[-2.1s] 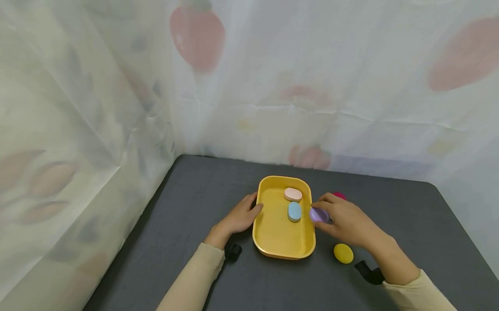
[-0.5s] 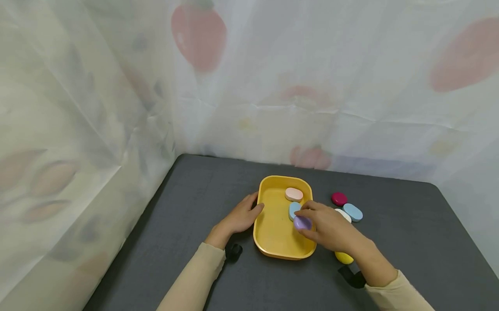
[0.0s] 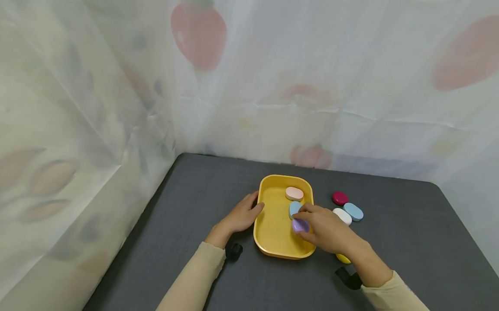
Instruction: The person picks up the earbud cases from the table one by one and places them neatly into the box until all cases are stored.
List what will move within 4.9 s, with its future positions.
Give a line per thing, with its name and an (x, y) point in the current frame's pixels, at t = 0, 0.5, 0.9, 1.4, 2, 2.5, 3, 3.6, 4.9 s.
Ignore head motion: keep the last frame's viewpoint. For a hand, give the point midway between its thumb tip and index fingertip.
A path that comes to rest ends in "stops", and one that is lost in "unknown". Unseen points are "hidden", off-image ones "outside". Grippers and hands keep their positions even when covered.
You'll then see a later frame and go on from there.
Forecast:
right hand: (290, 228) (289, 232) (287, 234) (286, 236) (287, 237) (287, 238) (286, 237) (286, 235) (302, 228)

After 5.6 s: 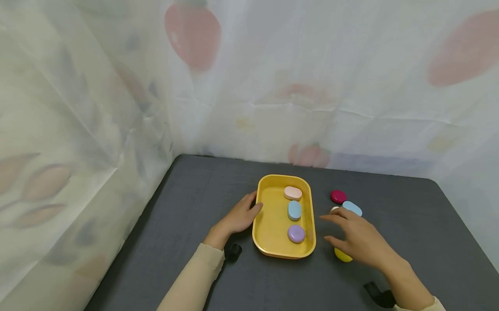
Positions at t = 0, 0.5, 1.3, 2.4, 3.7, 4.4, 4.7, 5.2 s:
round yellow earbud case: (343, 252) (343, 252) (343, 252) (344, 251) (334, 233) (323, 228) (317, 226) (308, 225)
right hand: (319, 231) (325, 238) (330, 255) (331, 257) (321, 237) (312, 231) (305, 230) (296, 228)

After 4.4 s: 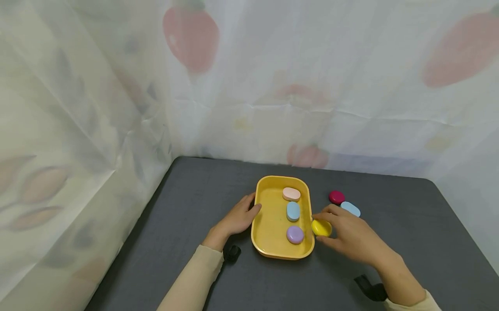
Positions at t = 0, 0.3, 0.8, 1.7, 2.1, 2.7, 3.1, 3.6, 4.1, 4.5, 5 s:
round yellow earbud case: (321, 228) (315, 226) (306, 226) (291, 229) (285, 231) (281, 234) (278, 237) (276, 240) stops
right hand: (310, 232) (304, 231) (294, 229) (279, 233) (275, 235) (271, 238) (269, 240) (268, 244) (265, 244) (265, 243) (270, 241)

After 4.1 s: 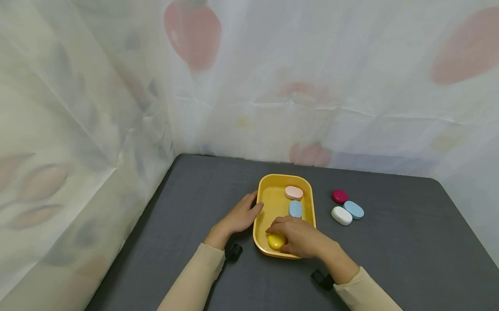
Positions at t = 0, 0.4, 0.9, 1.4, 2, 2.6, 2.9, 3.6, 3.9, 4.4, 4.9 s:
right hand: (267, 243) (267, 243) (272, 240) (276, 233) (282, 224) (291, 220) (296, 219) (309, 216) (312, 213) (319, 211) (327, 211)

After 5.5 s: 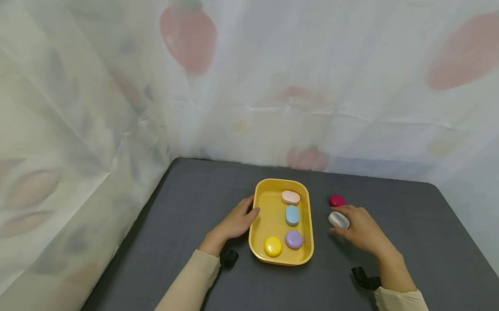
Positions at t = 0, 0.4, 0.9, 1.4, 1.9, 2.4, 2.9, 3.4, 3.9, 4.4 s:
oval white earbud case: (338, 220) (338, 221) (335, 224) (334, 224) (334, 222) (336, 219) (335, 216) (334, 213) (333, 208) (328, 209)

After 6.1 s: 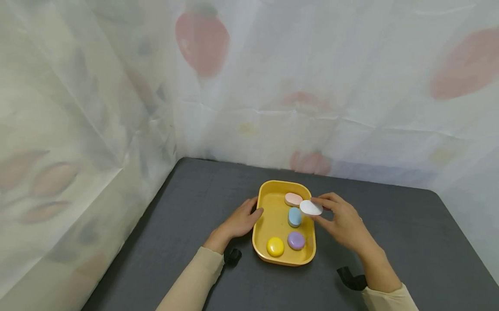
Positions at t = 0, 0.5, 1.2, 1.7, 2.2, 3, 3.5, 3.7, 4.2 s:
oval white earbud case: (311, 208) (302, 210) (292, 213) (287, 216) (283, 219) (277, 224) stops
right hand: (306, 211) (297, 212) (286, 215) (282, 219) (277, 222) (270, 226) stops

